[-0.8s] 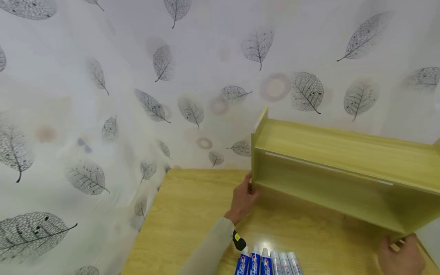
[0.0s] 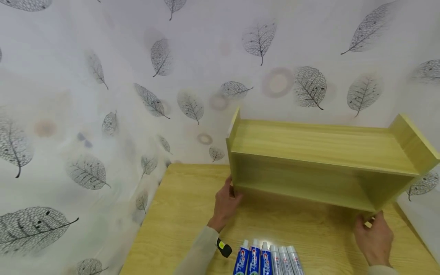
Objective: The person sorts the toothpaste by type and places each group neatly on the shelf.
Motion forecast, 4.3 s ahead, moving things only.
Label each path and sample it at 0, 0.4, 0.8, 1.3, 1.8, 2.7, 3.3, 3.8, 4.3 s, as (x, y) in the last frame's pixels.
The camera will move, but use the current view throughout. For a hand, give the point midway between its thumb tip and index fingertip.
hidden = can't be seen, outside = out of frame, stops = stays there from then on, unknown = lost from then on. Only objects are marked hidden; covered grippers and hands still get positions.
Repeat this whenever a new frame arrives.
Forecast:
wooden two-tier shelf: (318, 162) (307, 161) (296, 161) (291, 162) stops
left hand: (238, 184) (231, 187) (223, 191) (219, 193) stops
right hand: (366, 215) (355, 209) (344, 204) (339, 203) (338, 203) (338, 202) (338, 206) (334, 220) (300, 251)

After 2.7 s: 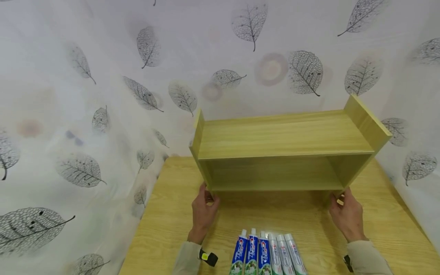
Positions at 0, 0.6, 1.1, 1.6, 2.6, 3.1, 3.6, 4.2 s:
white and green toothpaste tube: (295, 255) (295, 255) (295, 255) (295, 255) hidden hidden hidden (305, 243)
right hand: (334, 190) (334, 194) (330, 208) (297, 238) unknown

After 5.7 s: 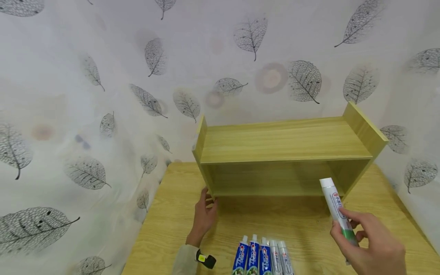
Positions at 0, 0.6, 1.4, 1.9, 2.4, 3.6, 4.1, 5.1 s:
white and green toothpaste tube: (340, 216) (345, 188) (338, 148) (331, 137) (328, 134) stops
right hand: (337, 219) (344, 191) (338, 150) (330, 136) (327, 132) (322, 131) (326, 149) (301, 215)

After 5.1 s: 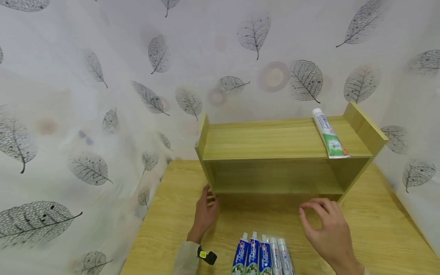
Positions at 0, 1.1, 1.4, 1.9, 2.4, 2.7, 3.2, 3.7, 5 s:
white and green toothpaste tube: (285, 258) (285, 258) (284, 258) (286, 258) (286, 257) (286, 257) (295, 242) (300, 221) (300, 161)
right hand: (301, 212) (281, 262) (281, 264) (284, 267) (285, 266) (283, 266) (292, 247) (297, 226) (298, 162)

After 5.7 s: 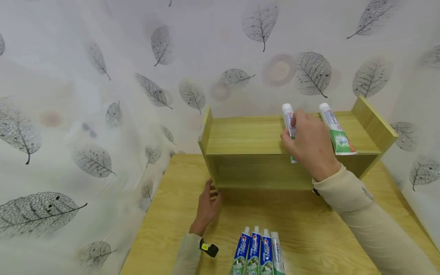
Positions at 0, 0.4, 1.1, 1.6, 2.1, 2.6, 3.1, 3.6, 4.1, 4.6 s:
right hand: (291, 129) (287, 127) (285, 128) (292, 143) (291, 177) (283, 201) (276, 218) (277, 240) (278, 255) (278, 255)

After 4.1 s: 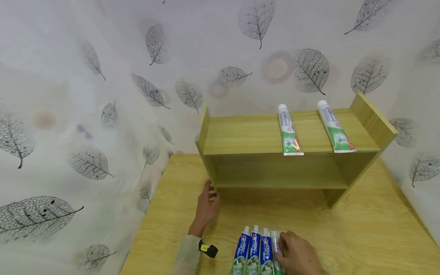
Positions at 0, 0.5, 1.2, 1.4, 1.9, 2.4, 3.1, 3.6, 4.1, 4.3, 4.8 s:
white and green toothpaste tube: (278, 254) (279, 251) (280, 248) (283, 244) (288, 228) (285, 210) (283, 185) (262, 154) (246, 137) (242, 133) (238, 130)
right hand: (278, 254) (278, 254) (277, 251) (281, 246) (285, 232) (283, 215) (281, 188) (261, 156) (244, 135) (241, 131) (237, 127)

